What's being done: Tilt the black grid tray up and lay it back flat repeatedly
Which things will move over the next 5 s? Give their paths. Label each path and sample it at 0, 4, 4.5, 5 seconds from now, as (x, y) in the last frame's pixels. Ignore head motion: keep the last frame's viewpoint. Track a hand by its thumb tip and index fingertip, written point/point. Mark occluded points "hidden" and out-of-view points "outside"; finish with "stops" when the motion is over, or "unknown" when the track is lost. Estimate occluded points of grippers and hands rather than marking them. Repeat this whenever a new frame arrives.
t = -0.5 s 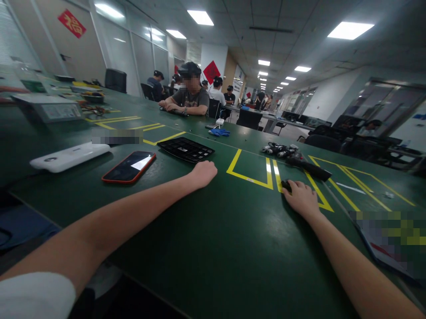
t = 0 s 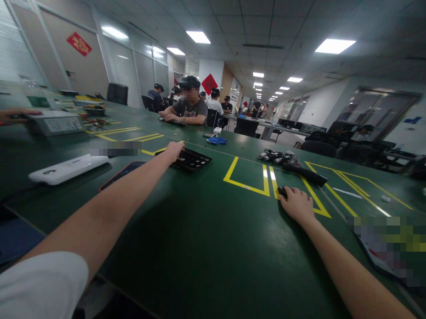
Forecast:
black grid tray: (188, 159) (242, 197) (243, 197) (230, 173)
small black stapler: (284, 192) hidden hidden (253, 190)
left hand: (187, 151)/(187, 152) (229, 191)/(225, 192) (222, 181)/(220, 183) (220, 177)/(213, 173)

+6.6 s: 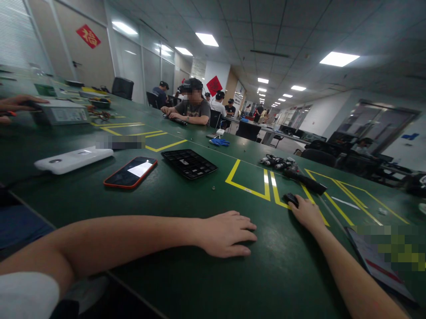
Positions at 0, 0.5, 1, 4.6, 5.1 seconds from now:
black grid tray: (189, 164) (189, 164) (190, 164) (246, 208) (247, 206)
left hand: (251, 257)/(261, 244) (215, 188)/(216, 191) (190, 164)/(181, 164) (233, 196)/(227, 198) (228, 189)/(223, 190)
right hand: (291, 201)/(295, 196) (290, 201)/(294, 196) (290, 201)/(294, 196) (244, 204)/(240, 195) unknown

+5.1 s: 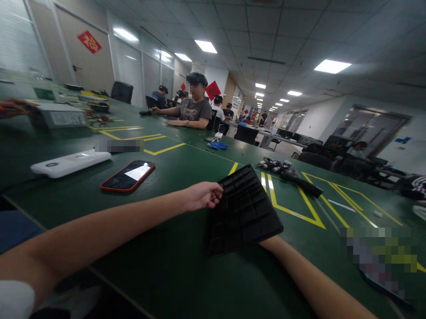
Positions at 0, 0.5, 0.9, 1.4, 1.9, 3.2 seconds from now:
black grid tray: (243, 209) (238, 192) (185, 164) (183, 167) (183, 167) (187, 170)
left hand: (225, 191)/(220, 193) (225, 196)/(219, 184) (186, 168)/(176, 166) (211, 192)/(223, 189) (235, 243)/(242, 234) (190, 171)/(181, 170)

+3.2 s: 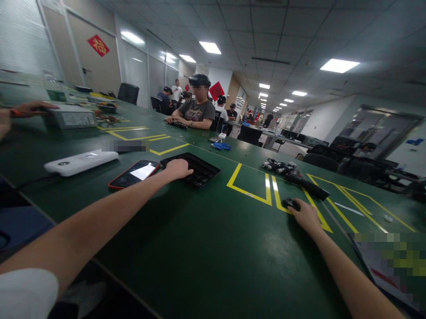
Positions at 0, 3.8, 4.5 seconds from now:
black grid tray: (191, 170) (240, 191) (202, 174)
small black stapler: (292, 205) (258, 214) (300, 223)
left hand: (194, 171)/(185, 170) (224, 193)/(219, 184) (225, 198)/(239, 194)
right hand: (289, 205)/(292, 199) (250, 215)/(251, 193) (263, 220)/(266, 203)

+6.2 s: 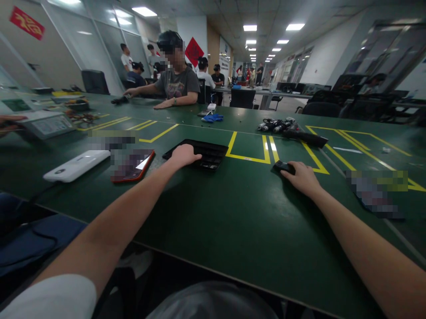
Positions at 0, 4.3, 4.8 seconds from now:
black grid tray: (197, 154) (254, 185) (211, 155)
small black stapler: (286, 167) hidden (306, 146)
left hand: (202, 156)/(192, 155) (238, 189)/(233, 177) unknown

